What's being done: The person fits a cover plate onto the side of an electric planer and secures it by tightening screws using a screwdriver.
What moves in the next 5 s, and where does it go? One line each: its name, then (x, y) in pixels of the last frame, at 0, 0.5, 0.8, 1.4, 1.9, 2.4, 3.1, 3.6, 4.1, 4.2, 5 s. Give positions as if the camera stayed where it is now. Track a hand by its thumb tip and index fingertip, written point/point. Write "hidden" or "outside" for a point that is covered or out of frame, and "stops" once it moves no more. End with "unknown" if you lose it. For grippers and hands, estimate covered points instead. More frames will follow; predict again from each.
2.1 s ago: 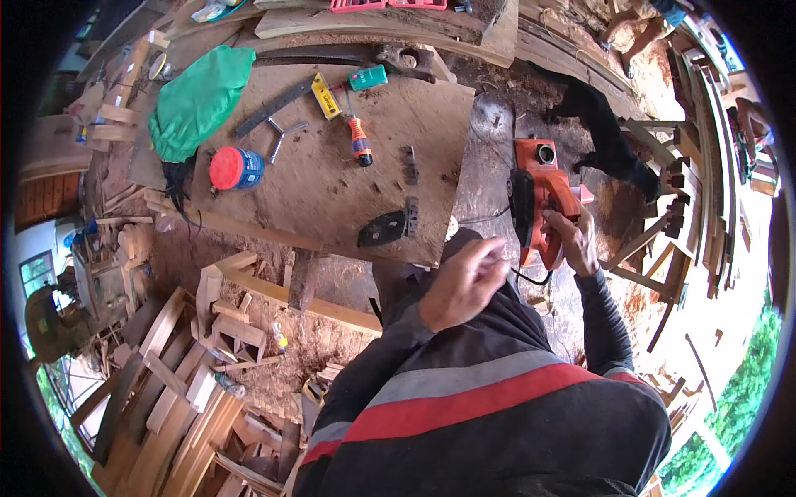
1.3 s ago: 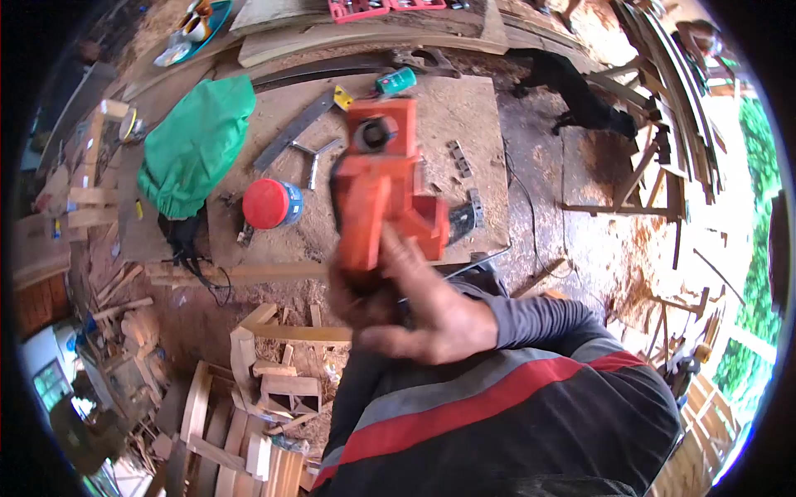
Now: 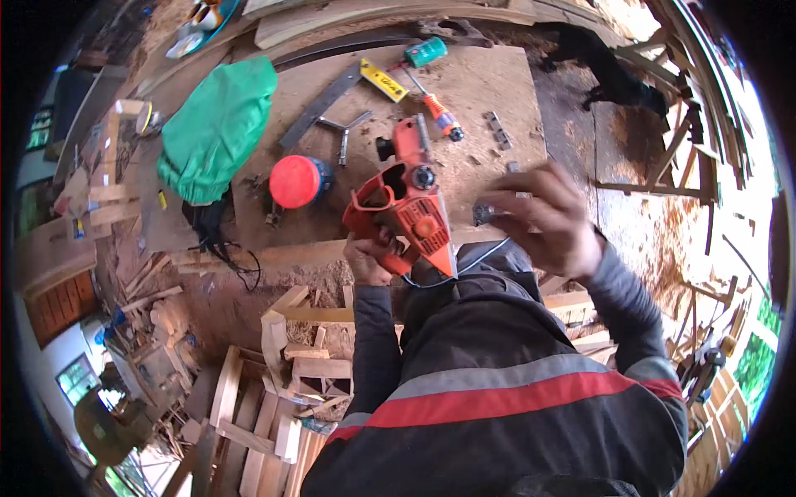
orange electric planer: (408, 209) (415, 225) (407, 224) (406, 219) (423, 222) (406, 207) (411, 206) (403, 198) (401, 196) (402, 197) (425, 186)
black cover plate: (485, 212) (485, 212) (485, 212) (485, 212) (485, 212) (485, 212) (485, 212) (485, 212) (485, 212) (489, 211) (555, 182)
left hand: (374, 239)/(373, 216) (383, 235)/(378, 221) (375, 232)/(372, 218) (375, 235)/(370, 208) (388, 242)/(386, 209) (372, 235)/(371, 210) (385, 220)/(383, 183) (374, 237)/(379, 208) (382, 230)/(362, 203) (384, 230)/(360, 204) (423, 257)/(419, 239)
right hand: (495, 223)/(487, 197) (357, 205)/(358, 190) (364, 216)/(351, 201) (365, 185)/(361, 169) (386, 208)/(383, 206) (398, 164)/(389, 159) (400, 206)/(394, 179) (500, 155)/(509, 132) (489, 236)/(488, 186) (496, 228)/(489, 186) (547, 202)/(566, 170)

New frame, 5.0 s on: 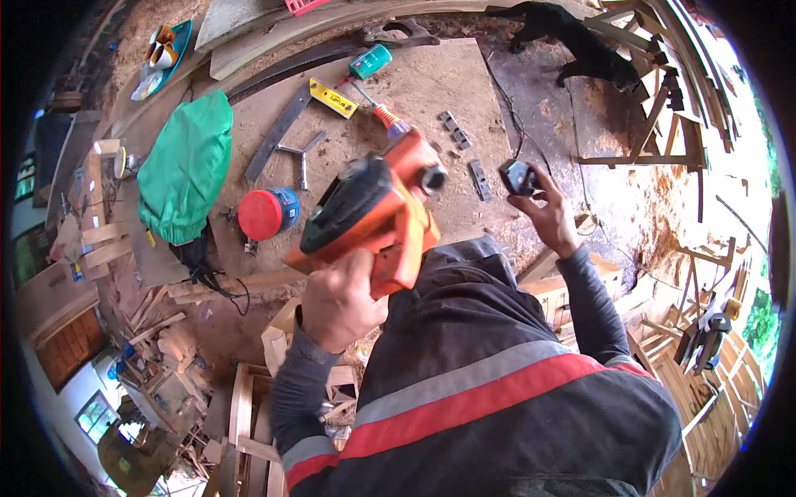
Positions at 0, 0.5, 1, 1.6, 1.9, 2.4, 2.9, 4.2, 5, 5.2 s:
orange electric planer: (369, 211) (396, 218) (386, 227) (400, 221) (404, 230) (385, 240) (360, 249) (385, 239) (381, 247) (384, 247)
black cover plate: (517, 178) (523, 192) (401, 215) (467, 139) (474, 149) (464, 171) (418, 219) (389, 235) (389, 237) (392, 242)
left hand: (377, 279)/(369, 266) (389, 257)/(385, 257) (404, 268)/(404, 253) (402, 291)/(406, 266) (395, 282)/(402, 266) (378, 276)/(379, 263) (379, 305)/(385, 266) (394, 259)/(364, 221) (377, 255)/(361, 220) (381, 261)/(364, 225)
right hand: (510, 200)/(529, 163) (526, 217)/(535, 186) (426, 235)/(400, 183) (467, 162)/(485, 129) (477, 173)/(491, 138) (471, 193)/(485, 159) (455, 239)/(442, 186) (455, 216)/(457, 165) (430, 231)/(432, 216) (424, 231)/(442, 220)

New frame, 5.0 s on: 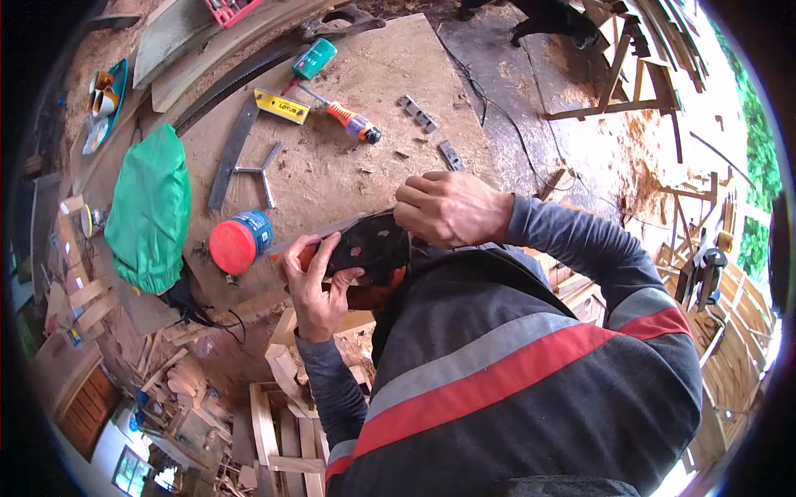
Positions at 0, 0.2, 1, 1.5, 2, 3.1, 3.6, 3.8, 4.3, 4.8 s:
orange electric planer: (363, 258) (366, 258) (360, 238) (353, 243) (353, 244) (344, 232) (347, 247) (353, 258) (333, 269) (359, 260)
black cover plate: (369, 246) (374, 251) (375, 251) (370, 251) (370, 254) (370, 236) (368, 242) (369, 248) (352, 265) hidden
left hand: (361, 267)/(336, 235) (366, 272)/(340, 239) (370, 278)/(341, 253) (370, 274)/(337, 250) (373, 278)/(342, 254) (375, 262)/(350, 233) (366, 265)/(335, 234) (369, 271)/(343, 242) (360, 277)/(339, 248) (352, 280)/(330, 250)
right hand: (411, 232)/(410, 216) (405, 232)/(421, 216) (415, 236)/(408, 218) (410, 225)/(398, 209) (416, 232)/(423, 220) (381, 167)/(376, 161) (404, 157)/(402, 153) (374, 205)/(368, 194) (359, 288)/(345, 269) (355, 288)/(340, 271)

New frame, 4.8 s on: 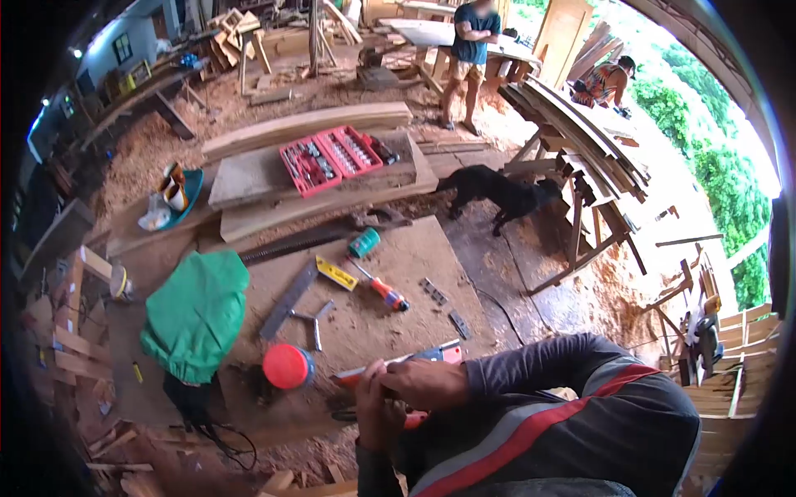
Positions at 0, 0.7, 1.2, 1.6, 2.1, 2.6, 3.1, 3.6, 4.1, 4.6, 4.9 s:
orange electric planer: (404, 376) (412, 397) (417, 377) (410, 380) (403, 377) stops
black cover plate: hidden hidden (418, 365) (412, 361) (410, 358) (407, 357) (414, 362) (412, 355) stops
orange-handled screwdriver: (384, 291) (384, 291) (384, 291) (383, 285) (424, 334) (408, 337) (401, 340) (401, 344) (402, 339) stops
left hand: (396, 394)/(384, 367) (409, 389)/(391, 368) (408, 380)/(392, 358) (404, 377)/(383, 354) (391, 370)/(384, 359) (389, 367)/(381, 359) (390, 367)/(381, 360) (395, 367)/(383, 357) (393, 372)/(380, 356) (388, 376)/(377, 343) (393, 377)/(377, 336)
right hand: (401, 396)/(390, 383) (403, 386)/(394, 378) (405, 292)/(413, 277) (394, 296)/(400, 287) (477, 313)/(434, 312) (460, 316)/(415, 317) (405, 347)/(396, 316) (416, 337)/(406, 316) (418, 349)/(392, 331) (429, 319)/(396, 320) (442, 324)/(416, 317)

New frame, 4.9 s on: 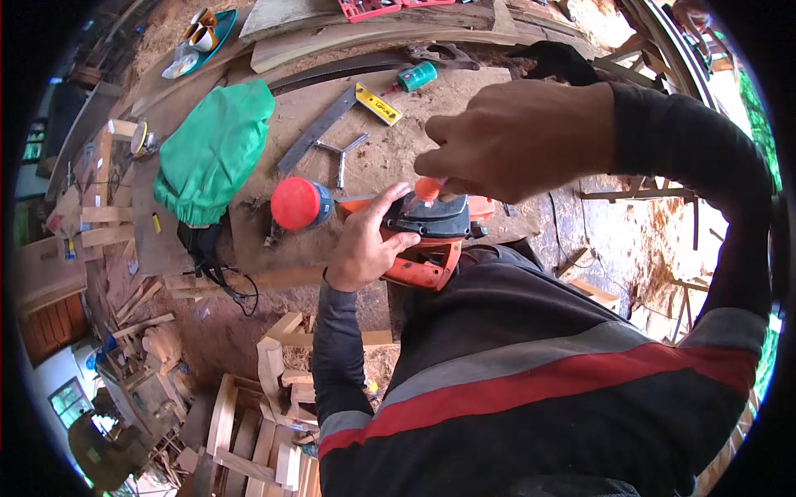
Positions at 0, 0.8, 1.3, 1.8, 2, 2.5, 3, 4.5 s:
black cover plate: (435, 212) (428, 189) (428, 190) (430, 196) stops
orange-handled screwdriver: (428, 188) (412, 138) (409, 138) (420, 163) (416, 169) (418, 161) (413, 160) (406, 156)
left hand: (412, 238)/(404, 183) (396, 191)/(392, 163) (392, 189)/(392, 166) (395, 191)/(399, 182) (398, 196)/(400, 183) (399, 195)/(402, 182) stops
right hand: (490, 188)/(457, 168) (433, 114)/(403, 119) (415, 112)/(391, 105) (440, 150)/(410, 126) (417, 160)/(392, 130) (408, 166)/(393, 130) (406, 141)/(409, 106) (401, 139)/(377, 112)

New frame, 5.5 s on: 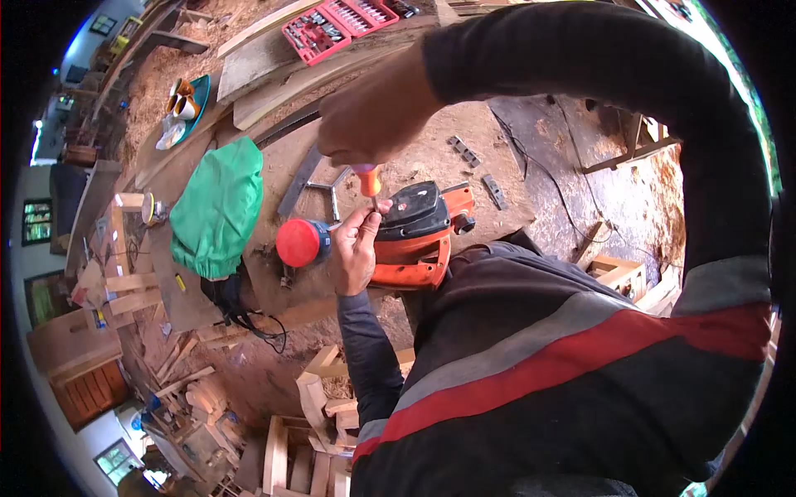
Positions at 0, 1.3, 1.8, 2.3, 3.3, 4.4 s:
black cover plate: (410, 205) (407, 211) (406, 213) (410, 217) (416, 221) (418, 215)
orange-handled screwdriver: (369, 181) (362, 192) (364, 193) (377, 197) (388, 160) (400, 127)
left hand: (377, 212)/(386, 209) (398, 234)/(383, 205) (394, 229)/(384, 206) (399, 232)/(390, 206) (412, 235)/(398, 208) (413, 234)/(389, 195)
right hand: (366, 166)/(346, 157) (369, 194)/(356, 179) (382, 175)/(374, 166) (395, 191)/(385, 168) (443, 191)/(401, 198) (407, 147)/(380, 67)

